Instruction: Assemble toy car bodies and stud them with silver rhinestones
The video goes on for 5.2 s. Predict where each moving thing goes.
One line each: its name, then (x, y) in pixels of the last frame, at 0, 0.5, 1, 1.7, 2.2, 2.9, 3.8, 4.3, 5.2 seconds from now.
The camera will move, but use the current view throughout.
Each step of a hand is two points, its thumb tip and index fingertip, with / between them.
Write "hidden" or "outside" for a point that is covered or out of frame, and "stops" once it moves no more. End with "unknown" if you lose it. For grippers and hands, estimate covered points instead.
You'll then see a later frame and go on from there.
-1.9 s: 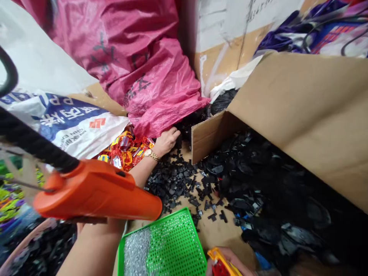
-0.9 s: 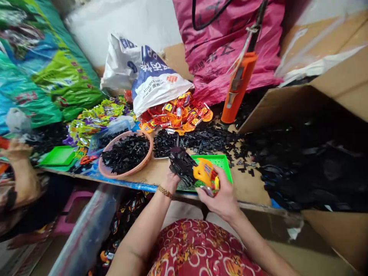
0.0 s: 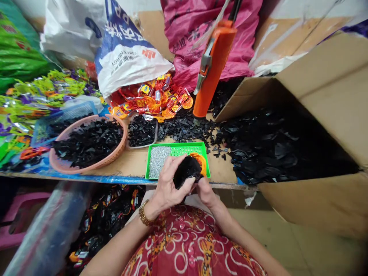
orange and red toy car body: (197, 164) (201, 168) (196, 171) (197, 175) (193, 176) (180, 185) (183, 190) (177, 187) (178, 184)
black toy car chassis: (186, 172) (194, 179) (191, 182) (191, 187) (187, 189) (174, 216) (175, 218) (173, 213) (172, 212)
left hand: (193, 177)/(191, 157) (199, 184)/(194, 160) (195, 185)/(191, 166) (195, 189)/(193, 170) (192, 196)/(189, 174) (175, 194)/(181, 186) (176, 190)/(178, 179) (172, 187)/(176, 177) (175, 186)/(180, 176)
right hand: (196, 175)/(180, 160) (212, 164)/(189, 159) (207, 166)/(180, 167) (206, 170)/(185, 169) (187, 189)/(182, 165) (181, 190)/(177, 176) (183, 194)/(184, 191) (243, 154)/(239, 150) (225, 174)/(216, 170)

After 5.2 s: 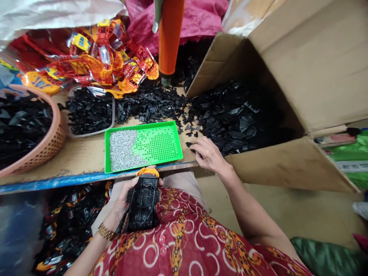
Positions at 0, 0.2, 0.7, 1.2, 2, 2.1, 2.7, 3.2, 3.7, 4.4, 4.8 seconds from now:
orange and red toy car body: (148, 172) (148, 172) (147, 173) (145, 177) (141, 186) (141, 186) (142, 186) (141, 186) (140, 188) (140, 183) (139, 182)
black toy car chassis: (143, 203) (143, 203) (142, 204) (143, 208) (143, 215) (143, 215) (144, 217) (143, 220) (142, 222) (139, 214) (139, 212)
curved black plastic bumper piece: (190, 145) (191, 146) (188, 148) (195, 147) (149, 182) (149, 182) (151, 185) (151, 187) (149, 189) (146, 184) (143, 183)
right hand: (197, 153)/(188, 150) (195, 151)/(191, 151) (191, 151)/(185, 147) (191, 150)/(187, 144) (152, 182)/(145, 181) (152, 182)/(145, 182) (152, 187)/(149, 186) (152, 191)/(150, 184) (149, 193)/(149, 190) (146, 193)/(146, 179) (148, 190)/(147, 178)

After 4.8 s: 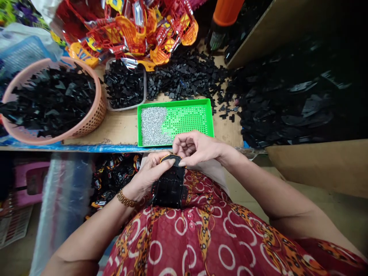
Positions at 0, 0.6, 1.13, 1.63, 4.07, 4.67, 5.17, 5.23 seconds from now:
orange and red toy car body: (169, 159) (168, 162) (170, 164) (172, 166) (164, 158) (165, 189) (158, 169) (156, 171)
black toy car chassis: (169, 186) (172, 191) (172, 195) (173, 199) (166, 188) (163, 169) (160, 173) (158, 175)
curved black plastic bumper piece: (173, 160) (175, 163) (176, 165) (177, 168) (168, 159) (162, 147) (156, 142) (155, 144)
orange electric screwdriver: (228, 14) (228, 14) (228, 14) (228, 14) (228, 14) (228, 14) (228, 14) outside
left hand: (178, 160)/(174, 168) (179, 163)/(175, 172) (180, 166)/(176, 176) (181, 170)/(176, 179) (168, 157)/(166, 164) (159, 144)/(165, 148) (156, 140)/(161, 147) (155, 141)/(162, 148)
right hand: (179, 167)/(177, 156) (181, 169)/(186, 158) (181, 172)/(189, 159) (182, 174)/(190, 160) (166, 157)/(174, 155) (174, 148)/(177, 145) (215, 19)/outside (210, 1)/outside

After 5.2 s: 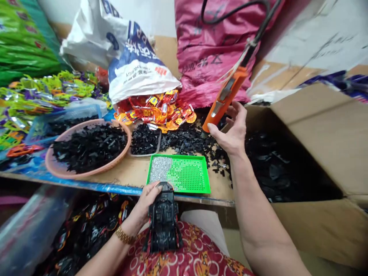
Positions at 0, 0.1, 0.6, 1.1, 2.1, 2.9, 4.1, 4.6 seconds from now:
orange and red toy car body: (163, 215) (161, 217) (161, 217) (170, 212) (168, 208) (169, 211) (167, 215) (168, 214)
curved black plastic bumper piece: (164, 187) (164, 189) (165, 192) (171, 194) (170, 193) (171, 194) stops
orange electric screwdriver: (225, 100) (222, 103) (223, 114) (216, 140) (205, 140) (216, 149) (214, 171) (214, 164)
left hand: (166, 185)/(167, 192) (165, 187)/(168, 193) (166, 189)/(168, 196) (171, 192)/(166, 202) (171, 191)/(168, 202) (171, 192)/(167, 204) (173, 198)/(167, 206) unknown
right hand: (208, 126)/(230, 104) (205, 121)/(227, 98) (197, 129)/(210, 115) (189, 151)/(194, 142) (182, 148)/(187, 143) (197, 154)/(202, 144) (176, 186)/(180, 172) (191, 168)/(197, 157)

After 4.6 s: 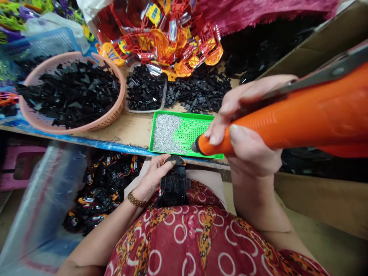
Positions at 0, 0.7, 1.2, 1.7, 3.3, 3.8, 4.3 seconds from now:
orange electric screwdriver: (293, 119) (246, 80) (243, 82) (242, 86) (275, 95) hidden (248, 132)
right hand: (221, 127)/(234, 108) (198, 100)/(208, 89) (196, 101)/(207, 92) (194, 103)/(207, 92) (226, 104)/(247, 78) (200, 147)/(207, 121) (191, 150)/(199, 135)

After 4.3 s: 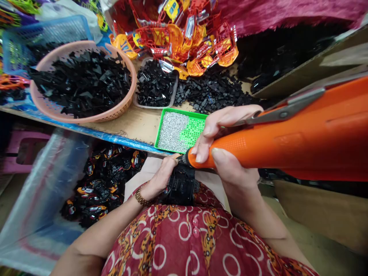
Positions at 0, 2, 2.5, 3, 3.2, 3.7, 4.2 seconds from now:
black toy car chassis: hidden (181, 178) (182, 179) (183, 180) (180, 180) (178, 181) (187, 185)
small black plastic clip: hidden (239, 137) (237, 140) (211, 148) (203, 154) (200, 159) (189, 161)
right hand: (207, 150)/(219, 135) (242, 142)/(236, 137) (235, 142)/(237, 141) (210, 151)/(210, 147) (202, 155)/(205, 153) (203, 162)/(195, 161) (193, 161)/(192, 166)

